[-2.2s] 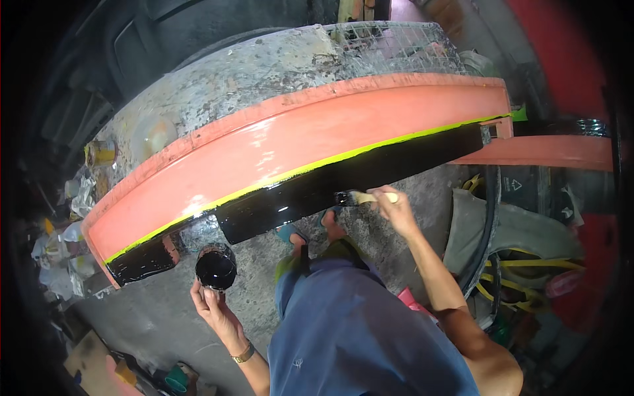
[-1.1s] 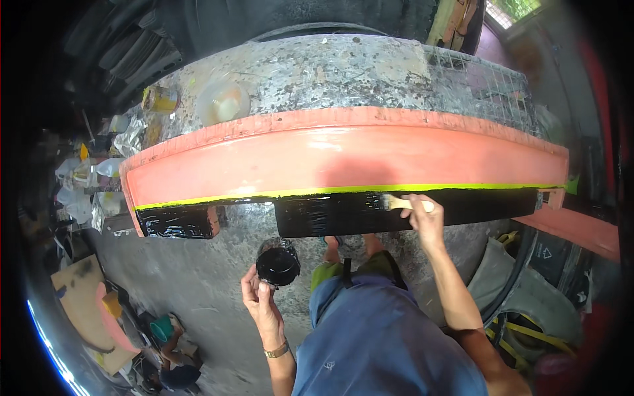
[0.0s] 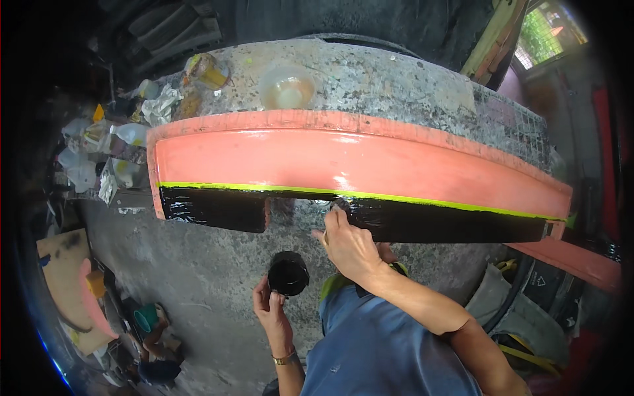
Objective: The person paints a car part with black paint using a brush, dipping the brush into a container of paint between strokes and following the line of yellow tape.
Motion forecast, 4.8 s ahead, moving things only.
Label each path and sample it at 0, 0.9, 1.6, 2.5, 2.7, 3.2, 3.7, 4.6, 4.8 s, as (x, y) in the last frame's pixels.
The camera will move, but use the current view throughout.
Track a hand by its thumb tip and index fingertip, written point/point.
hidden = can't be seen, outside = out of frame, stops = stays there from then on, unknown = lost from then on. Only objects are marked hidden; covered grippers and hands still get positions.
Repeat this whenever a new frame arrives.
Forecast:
small container of black paint: (288, 274) (422, 243) (488, 279) (533, 265) (545, 250) (558, 242) (547, 243) (544, 253) (546, 251)
paintbrush with pale wooden handle: (336, 208) (512, 242) (524, 225) (558, 232) (571, 250) (566, 245) (559, 241) (555, 251) (560, 236)
left hand: (275, 292)/(268, 278) (416, 264)/(403, 248) (489, 296)/(477, 284) (533, 273)/(526, 263) (544, 257)/(540, 248) (557, 247)/(554, 238) (547, 246)/(541, 237) (546, 254)/(540, 245) (548, 253)/(542, 245)
right hand: (319, 234)/(335, 220) (518, 239)/(512, 241) (530, 222)/(524, 224) (565, 231)/(560, 231) (575, 248)/(571, 247) (570, 242)/(565, 243) (557, 250)/(559, 245) (553, 258)/(556, 252) (557, 245)/(561, 240)

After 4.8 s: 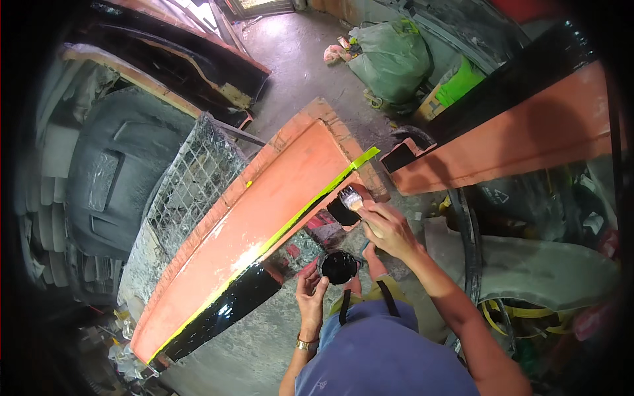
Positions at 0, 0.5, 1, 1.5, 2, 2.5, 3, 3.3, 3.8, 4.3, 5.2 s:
small container of black paint: (338, 266) (339, 260) (346, 247) (338, 244) (330, 265) (326, 271) (330, 273) (331, 262) (323, 265) (360, 276) (361, 282)
paintbrush with pale wooden handle: (358, 207) (369, 214) (363, 264) (371, 205) (363, 206) (364, 204) (376, 229) (351, 283) (346, 270) (385, 269) (385, 272)
left hand: (326, 279)/(317, 267) (327, 273)/(316, 260) (341, 263)/(325, 248) (330, 257)/(315, 245) (320, 278)/(306, 265) (314, 285)/(302, 271) (319, 285)/(307, 271) (323, 278)/(310, 264) (318, 286)/(304, 276) (366, 298)/(353, 295) (370, 304)/(357, 301)
right hand: (368, 225)/(364, 213) (380, 234)/(377, 223) (365, 269)/(360, 262) (379, 224)/(376, 210) (361, 226)/(364, 207) (364, 231)/(368, 212) (382, 251)/(377, 234) (370, 298)/(355, 286) (373, 167)/(355, 171) (364, 158)/(355, 165) (357, 167)/(357, 165)

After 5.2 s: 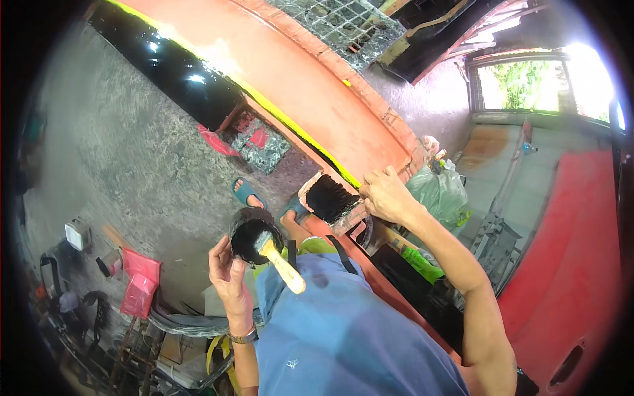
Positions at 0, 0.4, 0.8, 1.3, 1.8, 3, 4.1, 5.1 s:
small container of black paint: (256, 237) (260, 235) (266, 231) (276, 224) (306, 191) (263, 179) (259, 173) (268, 180)
paintbrush with pale wooden handle: (278, 261) (284, 262) (289, 259) (299, 251) (315, 219) (325, 223) (320, 204) (303, 226)
left hand: (238, 259)/(227, 237) (243, 257)/(229, 233) (249, 252)/(235, 228) (262, 246)/(245, 223) (290, 206)/(279, 173) (243, 174)/(249, 153) (239, 165)/(246, 145) (248, 172)/(257, 153)
right hand: (368, 200)/(368, 199) (375, 198)/(367, 195) (430, 189)/(427, 182) (430, 196)/(423, 192) (307, 231)/(317, 213) (308, 237)/(322, 231) (303, 218)/(317, 210) (287, 241)/(302, 234)

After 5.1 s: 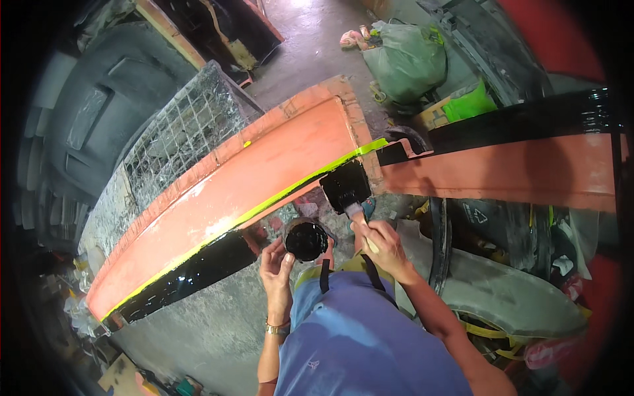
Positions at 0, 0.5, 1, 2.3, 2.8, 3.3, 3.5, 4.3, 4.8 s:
small container of black paint: (305, 240) (299, 240) (278, 252) (279, 243) (277, 243) (281, 242) (279, 244) (280, 244) (287, 240)
paintbrush with pale wooden handle: (360, 221) (360, 189) (319, 208) (358, 191) (358, 184) (359, 187) (354, 191) (363, 195) (371, 212)
left hand: (291, 255)/(282, 238) (285, 256)/(276, 239) (264, 266)/(257, 251) (261, 256)/(256, 242) (259, 255)/(254, 241) (264, 256)/(259, 240) (263, 257)/(257, 241) (262, 257)/(258, 242) (268, 252)/(264, 236)
right hand: (366, 239)/(365, 227) (360, 208)/(363, 194) (322, 226)/(323, 215) (359, 213)/(360, 198) (357, 206)/(361, 190) (358, 213)/(363, 196) (354, 213)/(356, 198) (354, 220)/(361, 200) (367, 239)/(370, 218)

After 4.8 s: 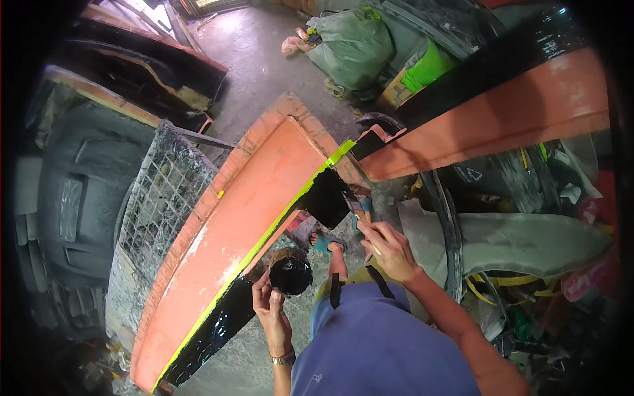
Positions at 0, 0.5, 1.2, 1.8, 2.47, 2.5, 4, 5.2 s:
small container of black paint: (290, 272) (287, 269) (289, 272) (290, 276) (296, 268) (296, 269) (285, 270) (272, 285)
paintbrush with pale wooden handle: (362, 217) (350, 234) (381, 217) (354, 228) (354, 180) (352, 178) (337, 163) (313, 232)
left hand: (275, 290)/(268, 275) (273, 288)/(265, 273) (276, 292)/(267, 276) (277, 295)/(268, 280) (283, 287)/(274, 270) (282, 287)/(274, 270) (276, 290)/(267, 273) (267, 306)/(255, 290)
right hand: (367, 244)/(363, 224) (360, 259)/(348, 242) (391, 222)/(383, 213) (370, 225)/(357, 222) (358, 179)/(353, 173) (354, 176)/(350, 171) (332, 159)/(341, 162) (326, 262)/(319, 241)

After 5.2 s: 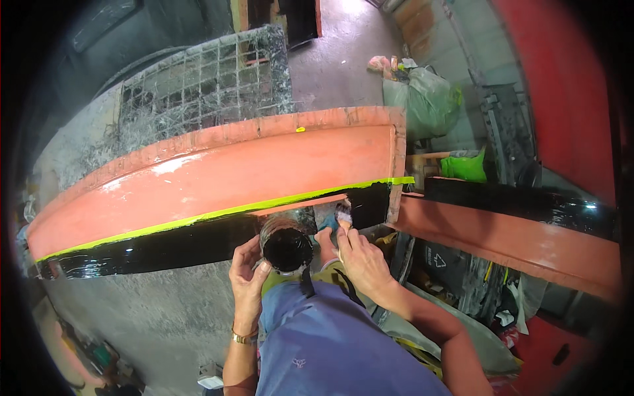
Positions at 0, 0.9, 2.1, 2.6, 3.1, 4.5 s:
small container of black paint: (286, 245) (298, 259) (253, 266) (252, 269) (232, 277) (213, 251)
paintbrush with pale wooden handle: (345, 222) (353, 263) (299, 231) (372, 214) (307, 222) (287, 239)
left hand: (271, 262)/(259, 239) (294, 276)/(273, 262) (239, 283)/(227, 263) (239, 287)/(228, 266) (216, 295)/(208, 275) (203, 269)/(191, 251)
right hand: (338, 253)/(345, 232) (365, 266)/(354, 262) (301, 251)/(300, 240) (372, 228)/(374, 218) (304, 241)/(307, 229) (301, 242)/(292, 238)

